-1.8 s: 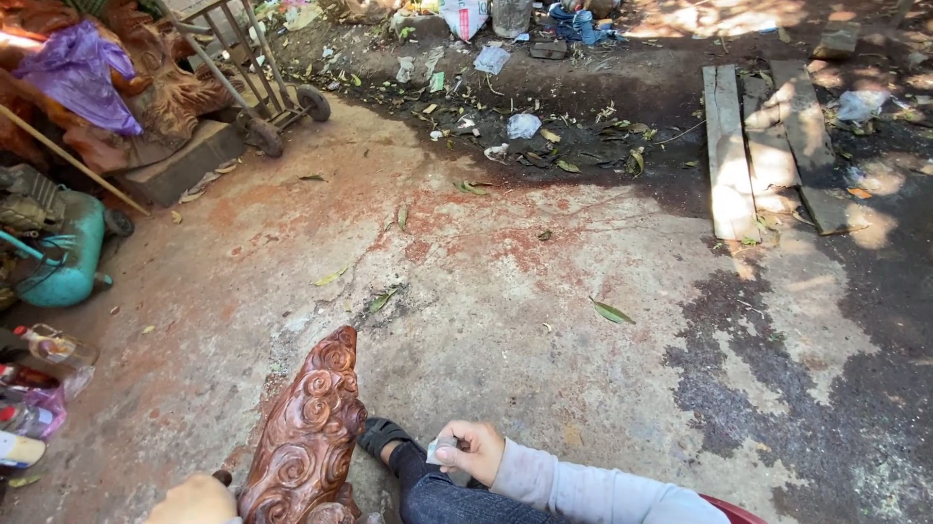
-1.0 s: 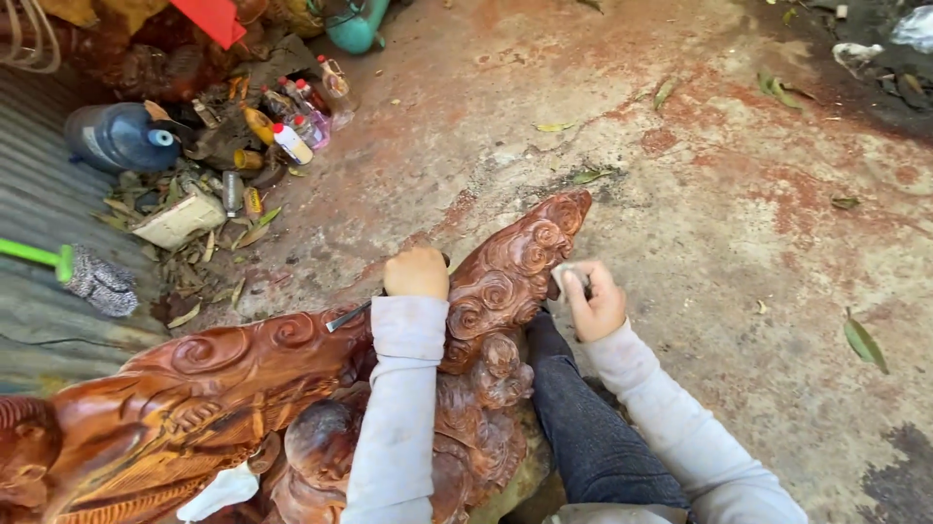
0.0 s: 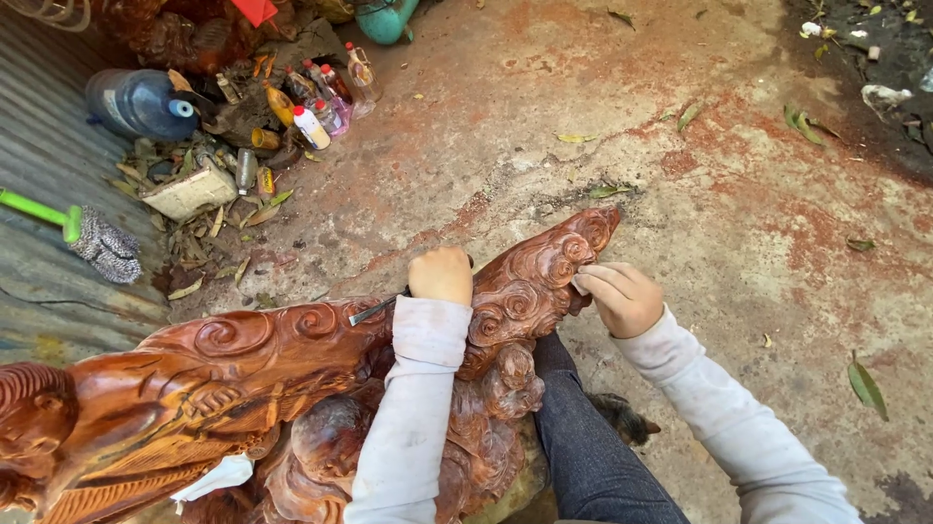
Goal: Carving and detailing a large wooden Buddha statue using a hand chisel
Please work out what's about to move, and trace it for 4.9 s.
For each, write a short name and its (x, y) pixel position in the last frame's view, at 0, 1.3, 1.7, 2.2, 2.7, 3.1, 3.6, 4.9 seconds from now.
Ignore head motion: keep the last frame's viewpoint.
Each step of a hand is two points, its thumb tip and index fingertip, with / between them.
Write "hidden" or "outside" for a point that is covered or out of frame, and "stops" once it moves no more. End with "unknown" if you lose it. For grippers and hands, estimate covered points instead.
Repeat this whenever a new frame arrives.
small folded piece of sandpaper: (580, 284) (599, 245) (585, 239) (590, 238) (582, 238) (596, 244) (595, 251) (598, 269)
right hand: (590, 281)/(578, 281) (587, 245)/(582, 240) (576, 236)/(572, 232) (588, 246)/(587, 241) (581, 244)/(578, 239) (587, 251)/(584, 245) (589, 253)/(587, 250) (582, 266)/(585, 266)

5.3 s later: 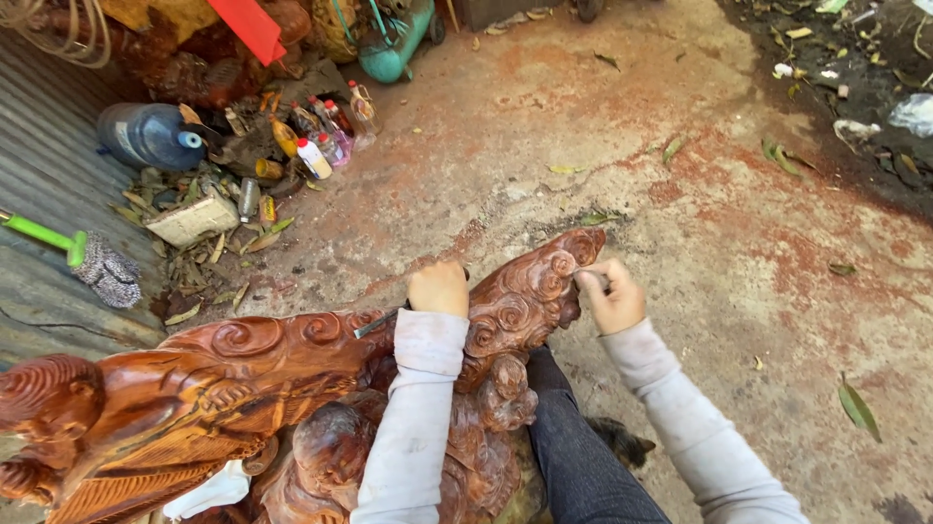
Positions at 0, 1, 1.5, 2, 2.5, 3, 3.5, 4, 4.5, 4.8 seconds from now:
small folded piece of sandpaper: (589, 277) (546, 265) (534, 259) (523, 253) (511, 247) (514, 250) (534, 237) (571, 251) (580, 263) (571, 263)
right hand: (578, 271)/(578, 267) (535, 274)/(537, 282) (545, 252)/(548, 257) (540, 250)/(544, 257) (503, 266)/(504, 265) (505, 276)/(512, 276) (509, 269)/(513, 266) (550, 251)/(550, 246) (584, 263)/(580, 257) (579, 264)/(577, 260)

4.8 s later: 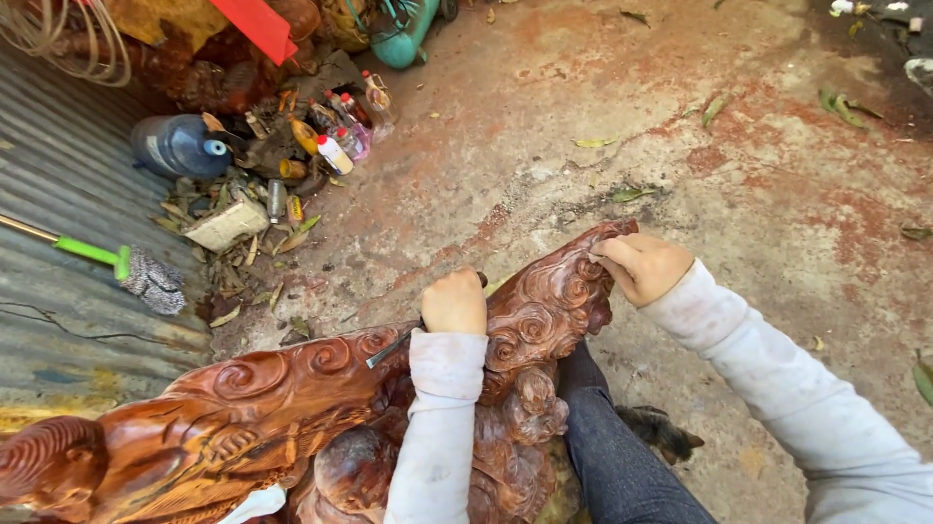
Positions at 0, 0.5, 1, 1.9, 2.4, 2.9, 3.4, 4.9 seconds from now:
small folded piece of sandpaper: (596, 259) (603, 259) (587, 254) (620, 236) (640, 226) (603, 231) (605, 234) (631, 252)
right hand: (605, 260)/(603, 256) (612, 260)/(607, 261) (596, 253)/(590, 256) (585, 281)/(590, 283) (617, 237)/(622, 223) (586, 230)/(582, 228) (596, 234)/(594, 229) (616, 243)/(614, 244)

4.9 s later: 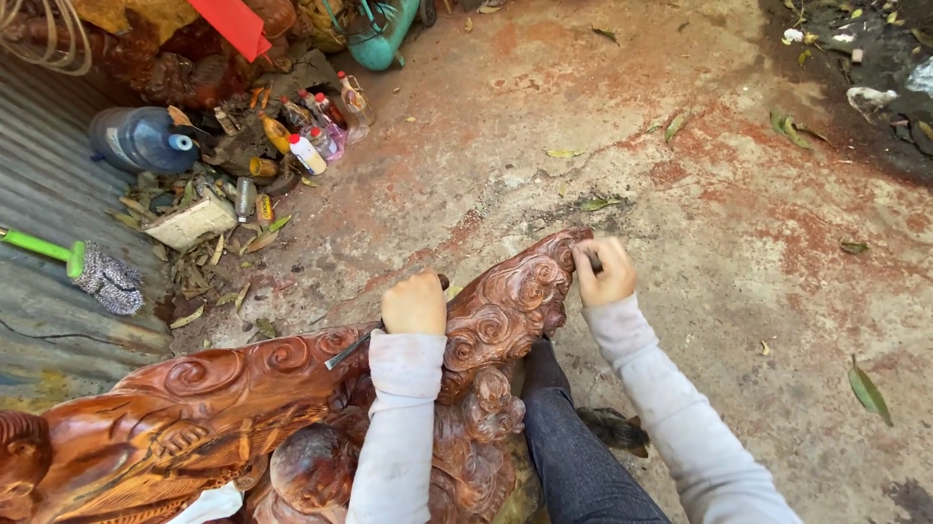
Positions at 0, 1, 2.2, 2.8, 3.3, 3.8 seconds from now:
small folded piece of sandpaper: (589, 258) (594, 260) (595, 278) (591, 349) (578, 267) (594, 248)
right hand: (575, 249)/(574, 250) (572, 255)/(573, 257) (595, 270)/(596, 269) (585, 343)/(586, 340) (577, 253)/(581, 256) (595, 230)/(597, 235)

